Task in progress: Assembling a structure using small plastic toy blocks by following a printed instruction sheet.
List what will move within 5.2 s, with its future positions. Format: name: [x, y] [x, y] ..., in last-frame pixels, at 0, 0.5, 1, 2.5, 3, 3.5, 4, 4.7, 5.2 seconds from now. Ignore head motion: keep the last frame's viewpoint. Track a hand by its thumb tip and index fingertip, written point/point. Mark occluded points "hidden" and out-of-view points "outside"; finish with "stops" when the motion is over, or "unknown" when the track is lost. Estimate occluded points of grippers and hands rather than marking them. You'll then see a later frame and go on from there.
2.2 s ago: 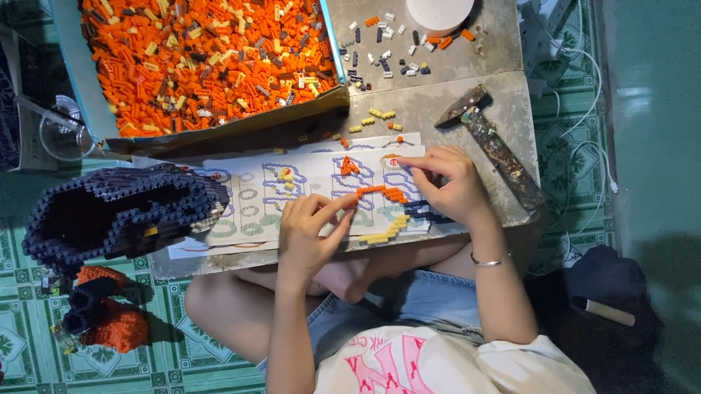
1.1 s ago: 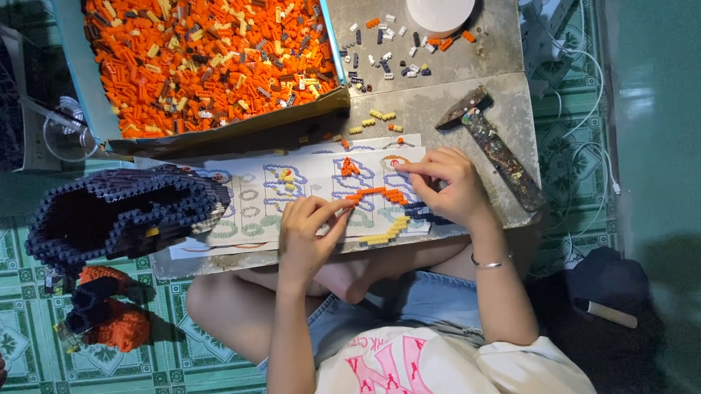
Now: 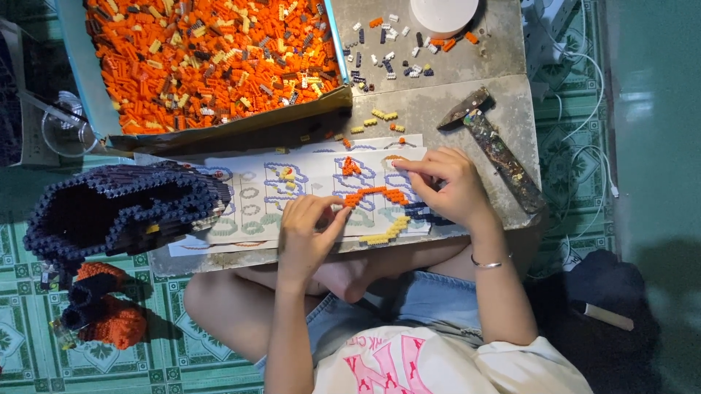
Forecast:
small orange brick: [449, 45] [449, 45] [449, 45] [447, 45] [415, 103] [382, 162] [349, 222] [356, 224] [349, 212]
left hand: [348, 210]/[345, 204] [347, 212]/[345, 207] [347, 211]/[346, 207] [349, 214]/[342, 196] [318, 216]/[315, 199] [338, 242]/[338, 230] [346, 234]/[349, 227] [347, 229]/[351, 221] [343, 221]/[347, 212]
right hand: [410, 173]/[396, 164] [410, 173]/[396, 164] [410, 173]/[397, 164] [465, 54]/[438, 35] [372, 192]/[365, 184] [355, 221]/[346, 218] [358, 229]/[347, 218] [366, 213]/[359, 193] [359, 213]/[353, 199]

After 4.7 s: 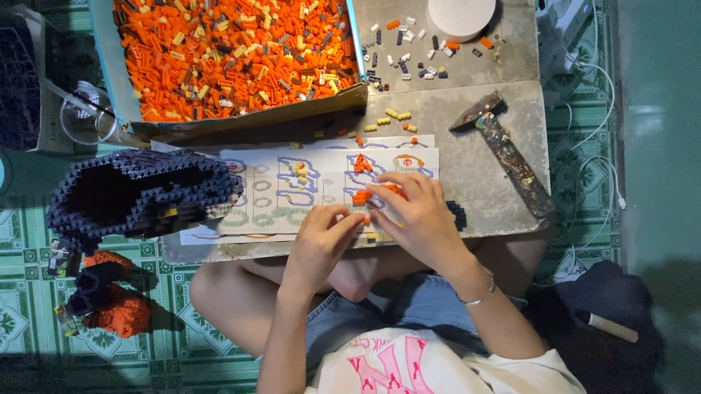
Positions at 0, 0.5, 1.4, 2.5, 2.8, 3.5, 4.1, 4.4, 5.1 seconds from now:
curved orange, navy and yellow block assembly: [401, 197] [405, 201] [406, 199] [401, 203] [399, 205] [385, 246] [386, 247] [386, 248] [386, 227]
small orange brick: [366, 220] [360, 207] [359, 207] hidden hidden hidden hidden hidden hidden
left hand: [357, 225]/[361, 217] [353, 217]/[357, 208] [354, 219]/[357, 212] [345, 216]/[357, 206] [345, 216]/[355, 205] [356, 211]/[360, 197] [359, 210]/[361, 200] [361, 214]/[362, 206] [363, 228]/[362, 205]
right hand: [375, 211]/[370, 190] [369, 210]/[364, 196] [369, 207]/[366, 197] [362, 200]/[365, 198] [361, 200]/[364, 195] [373, 215]/[366, 197] [373, 217]/[366, 200] [371, 219]/[366, 201] [386, 217]/[396, 217]

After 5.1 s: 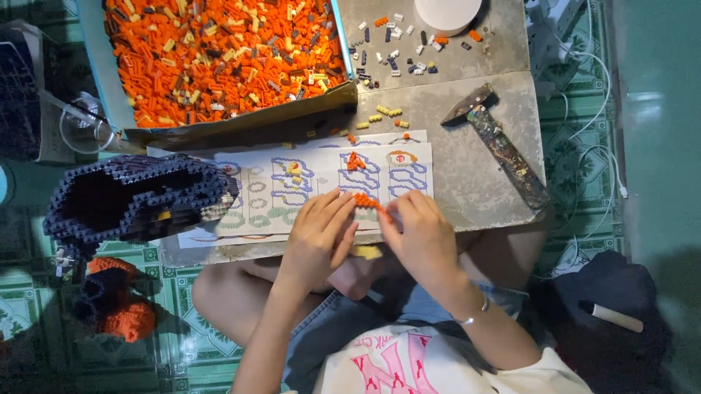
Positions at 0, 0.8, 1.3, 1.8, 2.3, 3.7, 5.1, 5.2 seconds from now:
curved orange, navy and yellow block assembly: [381, 223] [408, 225] [411, 214] [406, 201] stops
left hand: [357, 225]/[355, 202] [378, 254]/[374, 241] [386, 248]/[379, 230] [349, 209]/[338, 201] [349, 208]/[343, 202] [351, 210]/[343, 204] [320, 210]/[325, 197] [315, 213]/[319, 198]
right hand: [381, 213]/[391, 213] [398, 239]/[401, 205] [451, 242]/[444, 210] [457, 197]/[455, 186] [456, 171]/[461, 191] [451, 165]/[443, 161] [358, 184]/[360, 184] [351, 211]/[353, 207]

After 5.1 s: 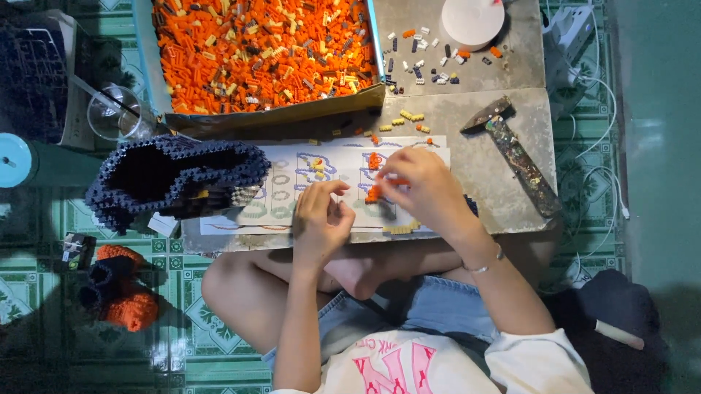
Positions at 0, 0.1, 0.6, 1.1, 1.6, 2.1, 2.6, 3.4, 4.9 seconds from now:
curved orange, navy and yellow block assembly: [414, 210] [414, 210] [417, 206] [416, 206] [416, 205] [427, 199] stops
left hand: [341, 204]/[348, 191] [337, 207]/[344, 192] [365, 210]/[364, 207] [365, 209]/[367, 204] stops
right hand: [381, 182]/[383, 182] [372, 207]/[374, 203] [376, 206]/[372, 188] [376, 206]/[372, 190] [376, 205]/[372, 194] [477, 161]/[467, 152] [445, 181]/[435, 177] [533, 362]/[532, 369] [430, 186]/[415, 162]

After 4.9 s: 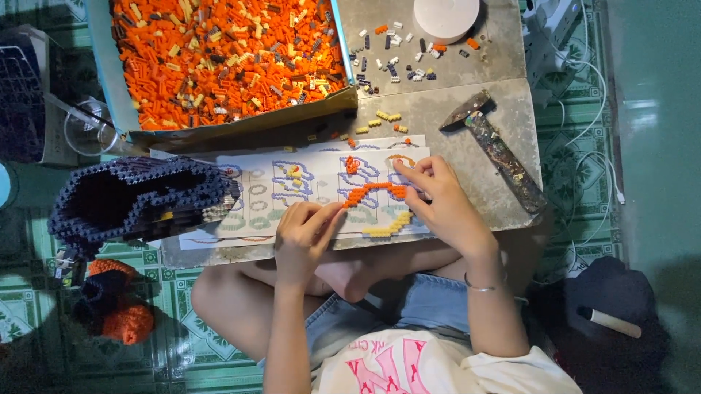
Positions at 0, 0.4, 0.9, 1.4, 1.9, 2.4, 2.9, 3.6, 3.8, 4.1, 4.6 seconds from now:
curved orange, navy and yellow block assembly: [403, 200] [404, 200] [401, 199] [397, 216] [392, 215] [390, 228] stops
left hand: [343, 215]/[343, 207] [342, 217]/[344, 211] [347, 220]/[346, 211] [357, 219]/[340, 208] [357, 210]/[342, 207] [350, 215]/[340, 205] [347, 213]/[339, 206] stops
right hand: [409, 189]/[393, 165] [410, 190]/[393, 171] [399, 200]/[390, 176] [389, 219]/[391, 187] [366, 205]/[362, 188] [364, 204]/[351, 193] [361, 205]/[349, 193] [360, 207]/[347, 196] stops

